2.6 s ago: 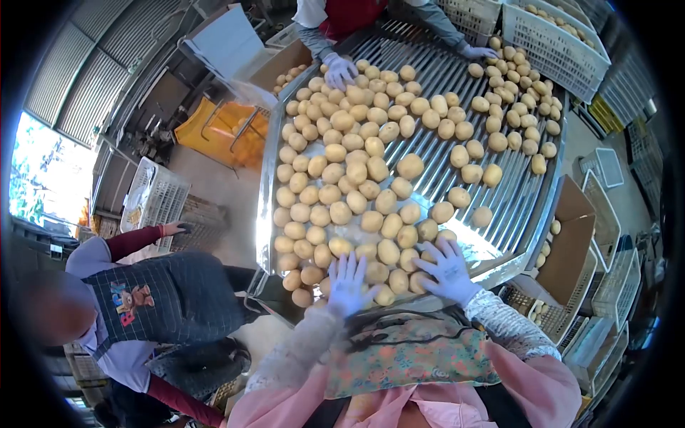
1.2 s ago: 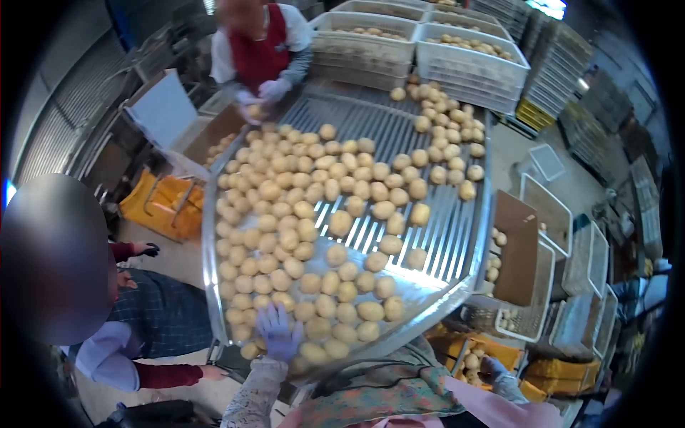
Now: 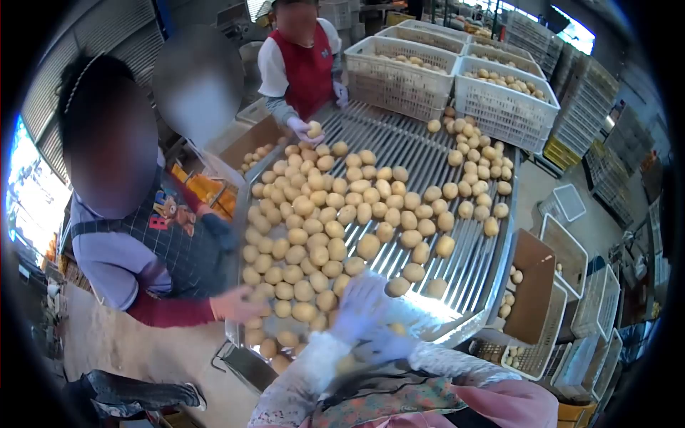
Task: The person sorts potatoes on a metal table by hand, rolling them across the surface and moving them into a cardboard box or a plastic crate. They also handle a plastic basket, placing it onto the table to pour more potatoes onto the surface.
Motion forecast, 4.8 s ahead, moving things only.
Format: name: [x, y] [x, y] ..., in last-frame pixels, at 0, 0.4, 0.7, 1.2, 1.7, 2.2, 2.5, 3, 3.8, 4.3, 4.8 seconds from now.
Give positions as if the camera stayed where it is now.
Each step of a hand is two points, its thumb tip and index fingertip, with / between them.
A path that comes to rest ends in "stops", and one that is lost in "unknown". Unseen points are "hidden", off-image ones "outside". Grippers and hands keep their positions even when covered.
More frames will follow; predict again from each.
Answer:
left hand: [380, 308]/[378, 286] [303, 335]/[283, 316] [344, 344]/[333, 323] [331, 335]/[314, 315] [338, 333]/[318, 312] [323, 309]/[307, 292] [336, 339]/[322, 319] [320, 350]/[306, 332] [318, 352]/[305, 329] [324, 371]/[314, 349] [332, 339]/[322, 317]
right hand: [368, 355]/[361, 343] [426, 271]/[437, 248] [372, 295]/[371, 270] [413, 214]/[403, 210] [419, 182]/[413, 180] [374, 234]/[378, 213] [382, 296]/[377, 276] [390, 339]/[376, 317] [383, 336]/[375, 324] [370, 349]/[359, 327] [349, 375]/[335, 365]

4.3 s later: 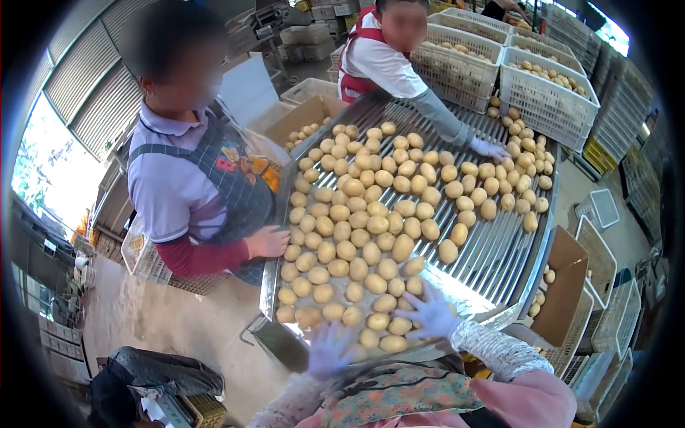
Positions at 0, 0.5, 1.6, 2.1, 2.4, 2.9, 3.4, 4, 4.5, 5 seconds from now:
left hand: [356, 351]/[349, 327] [367, 318]/[360, 295] [401, 289]/[387, 264] [336, 341]/[331, 321] [326, 322]/[312, 301] [344, 320]/[330, 298] [343, 341]/[337, 318] [334, 358]/[326, 336] [363, 336]/[353, 312] [350, 319]/[338, 299]
right hand: [405, 332]/[396, 308] [380, 357]/[367, 344] [445, 220]/[440, 203] [397, 345]/[380, 328] [352, 359]/[337, 349] [377, 342]/[369, 324] [430, 295]/[434, 277] [399, 348]/[385, 328] [386, 351]/[372, 342] [359, 363]/[349, 356]

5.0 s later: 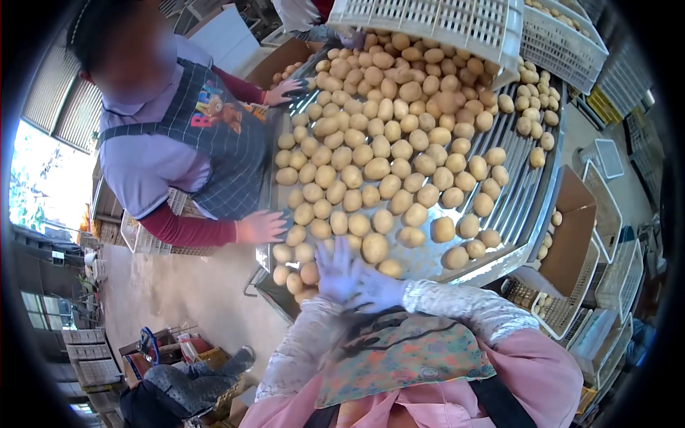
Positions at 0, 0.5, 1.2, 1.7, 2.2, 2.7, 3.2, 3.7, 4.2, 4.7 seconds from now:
yellow potato: hidden hidden hidden hidden hidden hidden hidden [449, 275] [449, 275] [439, 258]
left hand: [351, 263]/[336, 242] [393, 253]/[380, 226] [362, 261]/[351, 237] [387, 239]/[374, 215] [335, 280]/[321, 255] [364, 288]/[356, 262] [374, 273]/[365, 253] [416, 255]/[412, 231] [360, 293]/[356, 270] [397, 251]/[403, 228]
right hand: [363, 311]/[353, 303] [418, 216]/[417, 187] [387, 299]/[372, 287] [437, 218]/[443, 194] [376, 304]/[358, 283] [410, 231]/[405, 222] [401, 239]/[397, 214] [517, 246]/[524, 230] [409, 250]/[397, 233] [428, 257]/[429, 238]

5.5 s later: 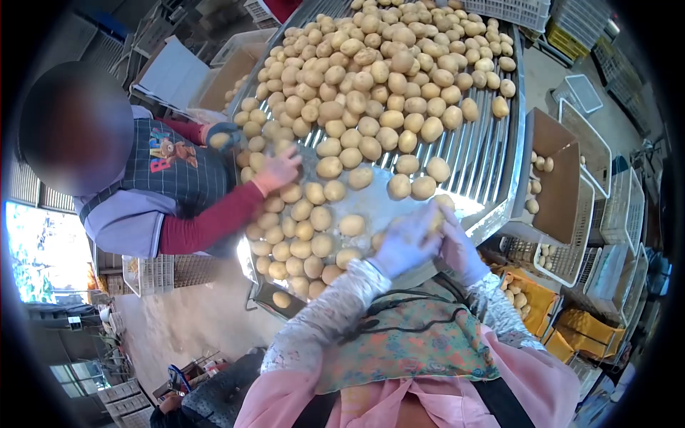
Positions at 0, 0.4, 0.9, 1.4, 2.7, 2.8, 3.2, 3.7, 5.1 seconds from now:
yellow potato: [437, 220] [541, 187] hidden hidden hidden hidden hidden hidden hidden
yellow potato: [443, 203] [443, 203] [489, 198] [457, 246] hidden hidden hidden hidden hidden
yellow potato: hidden hidden hidden hidden [429, 132] [423, 143] [509, 235] hidden hidden
left hand: [429, 241]/[429, 210] [336, 272]/[320, 250] [397, 251]/[393, 229] [456, 260]/[455, 232] [378, 240]/[348, 219] [379, 240]/[350, 219] [346, 241]/[322, 217] [383, 265]/[375, 233] [374, 214]/[359, 193]
right hand: [452, 219]/[446, 206] [508, 198]/[514, 186] [480, 206]/[487, 185] [473, 241]/[464, 225] [429, 140]/[428, 117] [424, 155]/[428, 129] [503, 244]/[498, 225] [444, 190]/[437, 166] [395, 136]/[385, 125]

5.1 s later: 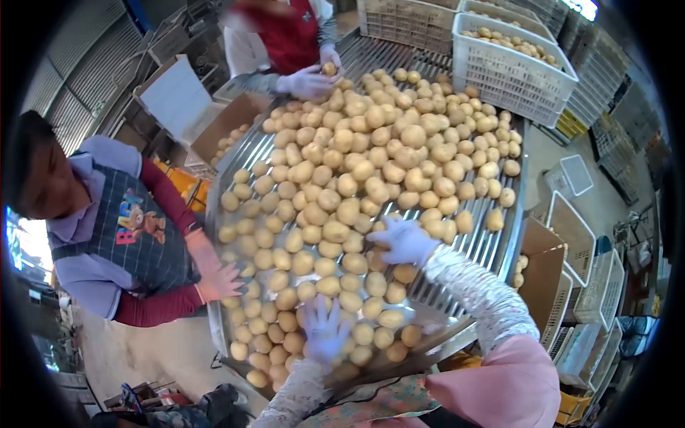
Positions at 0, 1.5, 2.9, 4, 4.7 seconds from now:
yellow potato: hidden [401, 298] [475, 399] hidden hidden
left hand: [349, 323]/[337, 301] [358, 274]/[344, 248] [343, 267]/[333, 245] [330, 251]/[320, 229] [311, 381]/[303, 362]
right hand: [384, 251]/[376, 235] [393, 307]/[396, 292] [471, 395]/[472, 389] [485, 329]/[484, 321] [365, 363]/[350, 345]

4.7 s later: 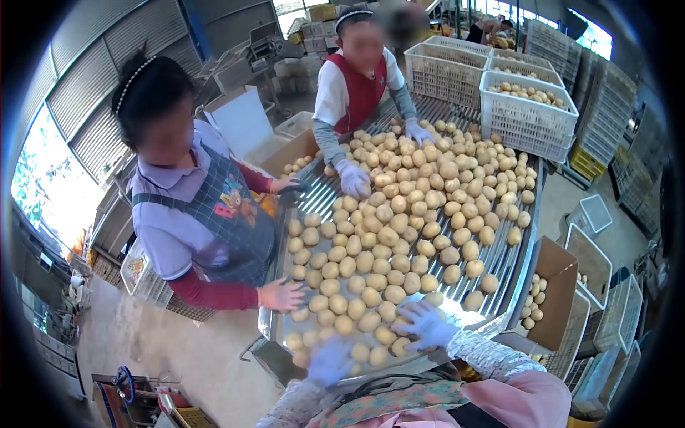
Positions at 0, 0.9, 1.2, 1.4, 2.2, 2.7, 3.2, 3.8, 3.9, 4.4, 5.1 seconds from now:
yellow potato: hidden hidden hidden hidden hidden hidden [442, 335] [442, 335] [442, 335] [410, 327] [443, 299]
left hand: [353, 363]/[349, 342] [322, 338]/[309, 321] [354, 348]/[348, 327] [343, 335]/[328, 316] [362, 329]/[349, 312] [356, 355]/[346, 334] [384, 315]/[383, 300] [354, 371]/[359, 351] [344, 349]/[336, 329] [322, 362]/[313, 344] [386, 343]/[377, 321]
right hand: [406, 344]/[396, 324] [355, 371]/[335, 356] [377, 352]/[371, 350] [393, 291]/[389, 275] [367, 349]/[361, 342] [383, 296]/[377, 281] [497, 322]/[504, 312] [503, 395]/[504, 388] [510, 370]/[519, 357] [396, 359]/[398, 326] [443, 306]/[447, 289]

